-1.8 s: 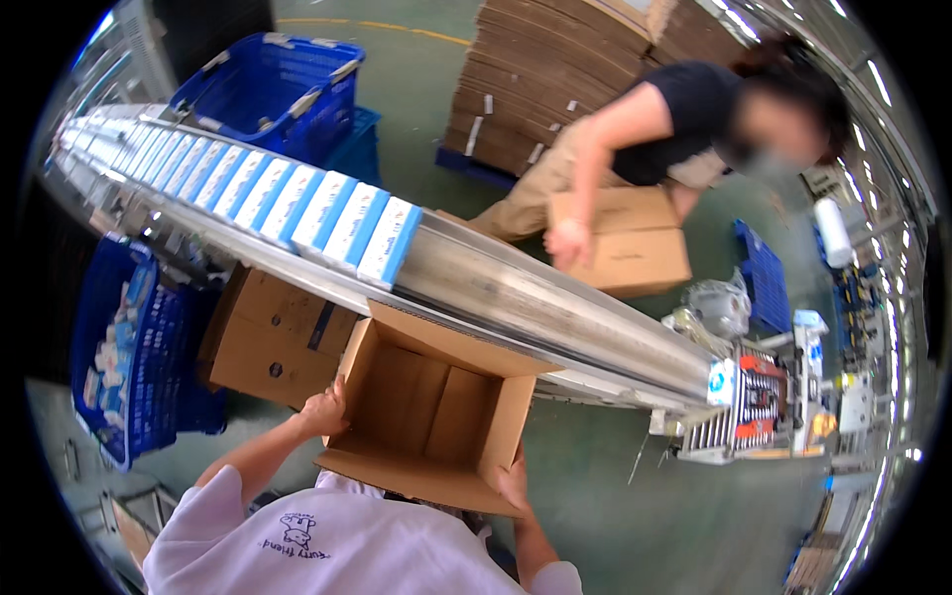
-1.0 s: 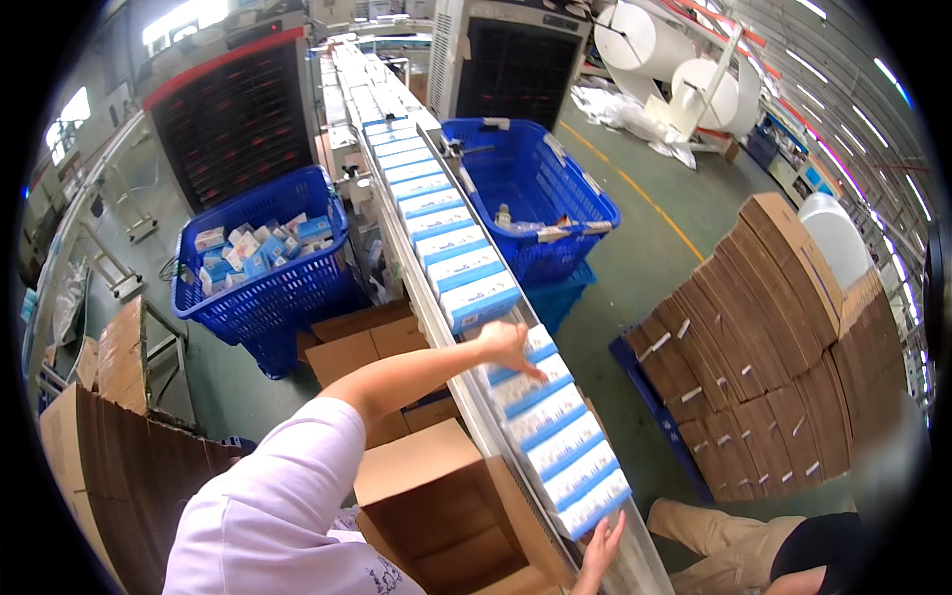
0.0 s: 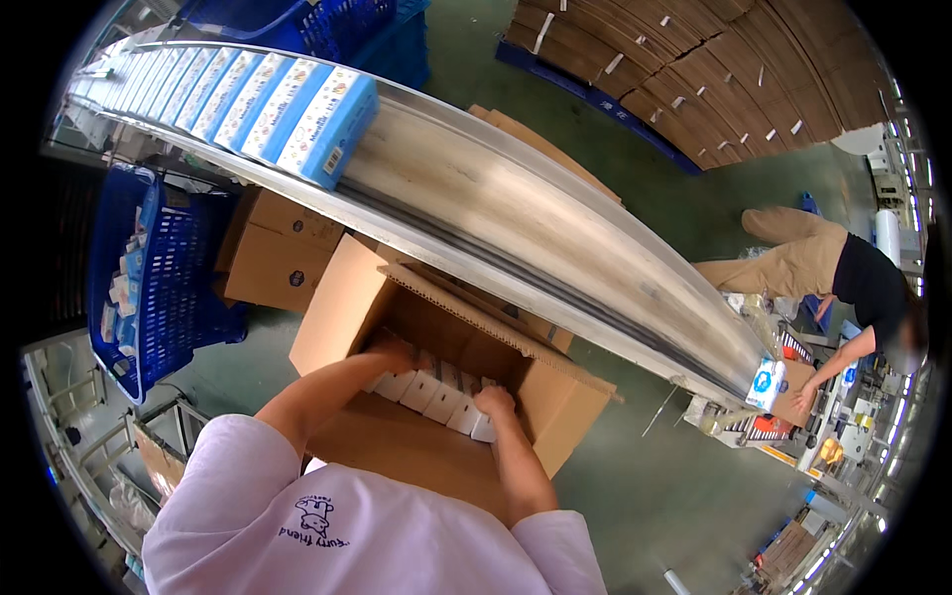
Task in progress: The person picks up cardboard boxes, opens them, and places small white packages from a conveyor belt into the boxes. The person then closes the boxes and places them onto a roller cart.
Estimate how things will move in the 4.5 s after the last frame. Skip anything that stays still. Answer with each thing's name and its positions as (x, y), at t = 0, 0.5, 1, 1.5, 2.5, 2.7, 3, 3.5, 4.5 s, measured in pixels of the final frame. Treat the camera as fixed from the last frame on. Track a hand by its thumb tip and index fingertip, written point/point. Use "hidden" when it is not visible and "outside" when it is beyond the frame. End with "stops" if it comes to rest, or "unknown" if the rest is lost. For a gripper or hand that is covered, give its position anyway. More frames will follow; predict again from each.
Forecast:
row of blue-white tissue packs: (260, 104) (260, 104) (398, 142) (535, 230) (457, 357) (472, 354) (473, 345) (435, 359) (435, 359)
row of blue-white tissue packs: hidden hidden (261, 109) (261, 109) (261, 109) (261, 109) (261, 109) (318, 122) (455, 324)
left hand: (423, 365)/(402, 354) (410, 398)/(416, 358) (295, 83)/(255, 94) (444, 222)/(399, 131) (422, 353)/(428, 304) (433, 350)/(436, 301) (433, 348)/(441, 300) (240, 105)/(198, 97) (400, 329)/(373, 286)
right hand: (469, 386)/(485, 395) (487, 416)/(498, 384) (535, 242)/(545, 226) (628, 309)/(682, 297) (466, 354)/(493, 350) (487, 378)/(496, 360) (481, 350)/(496, 318) (555, 212)/(554, 193) (495, 367)/(546, 345)

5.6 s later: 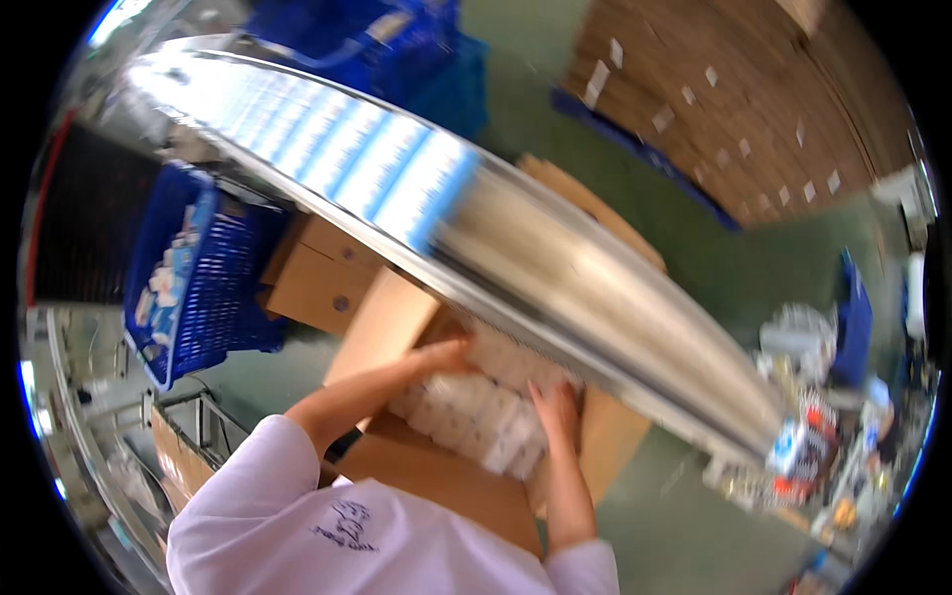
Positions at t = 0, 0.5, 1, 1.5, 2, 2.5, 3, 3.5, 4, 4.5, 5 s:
row of blue-white tissue packs: (350, 152) (436, 177) (557, 306) (459, 449) (469, 452) stops
row of blue-white tissue packs: hidden (273, 117) (273, 117) (273, 117) (273, 117) (431, 176) (567, 323) (491, 412) stops
row of blue-white tissue packs: hidden hidden hidden hidden hidden (255, 92) (255, 92) (255, 92) (255, 92) (364, 148) (561, 253)
left hand: (477, 371)/(473, 339) (365, 120)/(329, 108) (456, 296)/(428, 188) (436, 401)/(419, 387) (381, 263)/(376, 256) (390, 132)/(349, 120) (478, 325)/(442, 208) (469, 363)/(456, 348) (390, 227)/(385, 225) (309, 83)/(277, 90) (503, 228)/(470, 183)
right hand: (530, 386)/(555, 387) (599, 281)/(602, 267) (641, 414)/(724, 401) (508, 445)/(525, 455) (563, 427)/(570, 405) (609, 314)/(620, 299) (652, 429)/(728, 428) (546, 402)/(567, 416) (573, 415)/(569, 379) (626, 303)/(625, 303) (633, 297)/(661, 295)

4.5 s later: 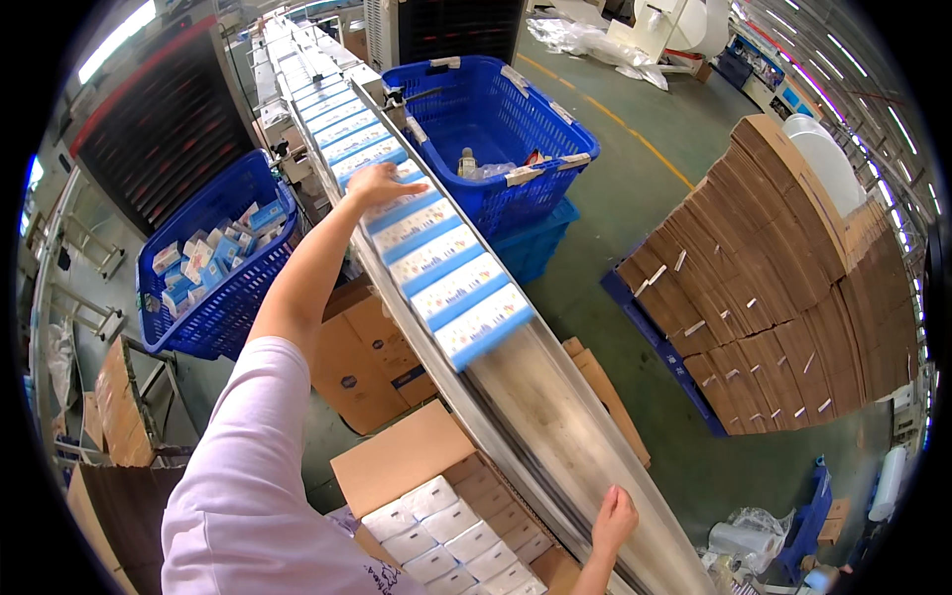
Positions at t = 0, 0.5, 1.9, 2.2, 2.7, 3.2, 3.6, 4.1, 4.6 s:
brown cardboard box: (446, 518) (446, 518) (446, 518) (446, 518) (445, 525) (466, 518) (454, 524) (450, 540) outside
row of blue-white tissue packs: (434, 260) (574, 434) (517, 529) (515, 523) (520, 526) (520, 526) hidden hidden hidden
left hand: (426, 191)/(392, 174) (546, 412)/(529, 358) (496, 526)/(496, 485) (474, 534)/(502, 496) (389, 416)/(396, 416) (492, 529)/(522, 508) (433, 530)/(450, 520) (467, 508)/(468, 509) outside
right hand: (614, 490)/(613, 489) (624, 489)/(645, 490) (528, 543)/(569, 542) (496, 560)/(525, 539) outside (493, 569)/(529, 555) (538, 574)/(537, 578) outside/(542, 593) outside

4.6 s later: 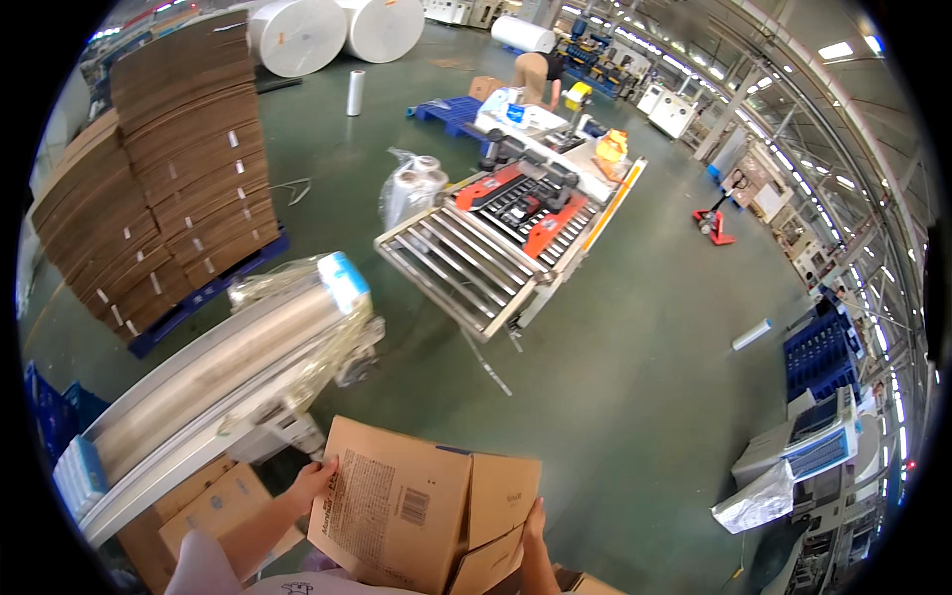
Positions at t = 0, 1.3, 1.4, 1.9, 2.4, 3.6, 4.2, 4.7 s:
brown cardboard box: (424, 509) (502, 206) (500, 204) (506, 197) hidden hidden hidden hidden
left hand: (332, 458)/(332, 467) (474, 230)/(447, 223) (472, 225)/(445, 219) (478, 225)/(468, 226) (448, 582)/(444, 588) unknown
right hand: (541, 494)/(519, 496) (504, 197)/(513, 182) (500, 202)/(506, 187) (483, 206)/(481, 189) (455, 332)/(442, 317) unknown

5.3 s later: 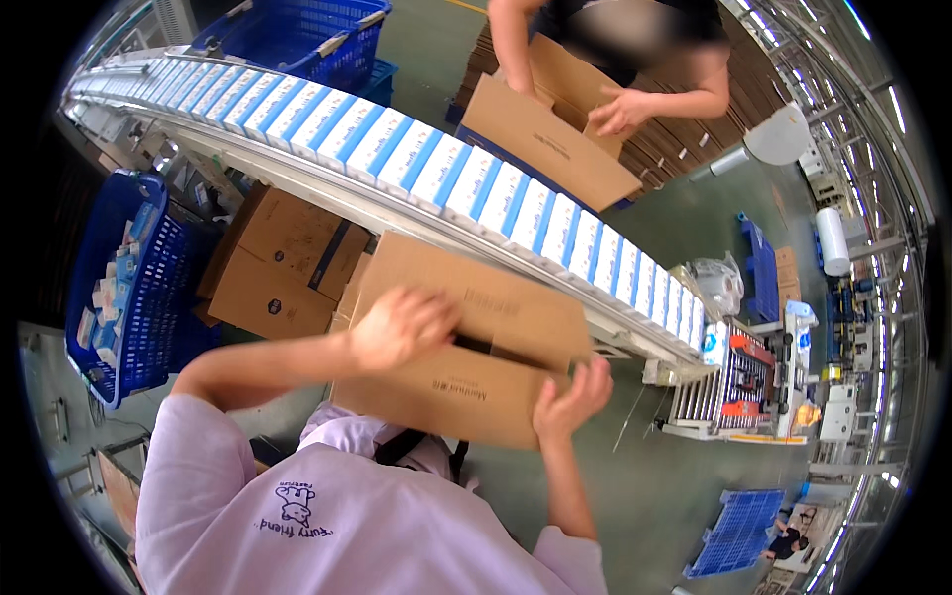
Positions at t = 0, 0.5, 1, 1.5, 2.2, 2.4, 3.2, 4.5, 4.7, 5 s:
brown cardboard box: (461, 342) (339, 305) (378, 300) (373, 294) stops
row of blue-white tissue packs: hidden hidden hidden (452, 171) (417, 242) (377, 373) (351, 325) stops
row of blue-white tissue packs: hidden hidden hidden hidden hidden (322, 164) (390, 182) (387, 329) (387, 349) (379, 344)
left hand: (436, 332)/(457, 288) (246, 233)/(276, 259) (287, 251)/(295, 242) (404, 167)/(381, 141) (365, 265)/(331, 193) (355, 344)/(348, 332) (339, 136)/(306, 111) (364, 302)/(339, 280) (372, 305)/(361, 283) (358, 342)/(374, 316)
right hand: (549, 376)/(592, 357) (400, 362)/(408, 327) (500, 370)/(528, 356) (527, 221)/(545, 223) (482, 302)/(550, 293) (406, 357)/(424, 369) (446, 190)/(495, 182) (418, 337)/(458, 339) (410, 332)/(432, 330) (394, 357)/(405, 330)

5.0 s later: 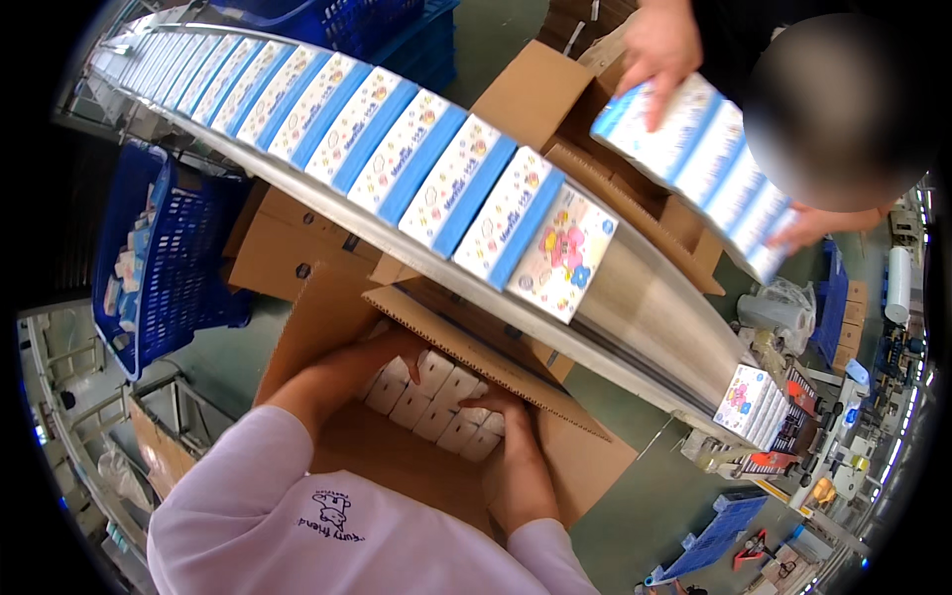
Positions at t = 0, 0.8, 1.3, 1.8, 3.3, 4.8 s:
row of blue-white tissue packs: (439, 178) (513, 216) (474, 399) (464, 350) (455, 324) (455, 324)
row of blue-white tissue packs: hidden hidden hidden hidden (484, 205) (396, 426)
left hand: (423, 392)/(443, 348) (443, 166)/(387, 130) (406, 383)/(376, 301) (425, 379)/(449, 316) (422, 164)/(385, 116) (246, 246)/(250, 250)
right hand: (463, 403)/(478, 364) (593, 265)/(631, 270) (536, 460)/(602, 449) (465, 410)/(501, 354) (598, 251)/(639, 253) (377, 343)/(380, 322)

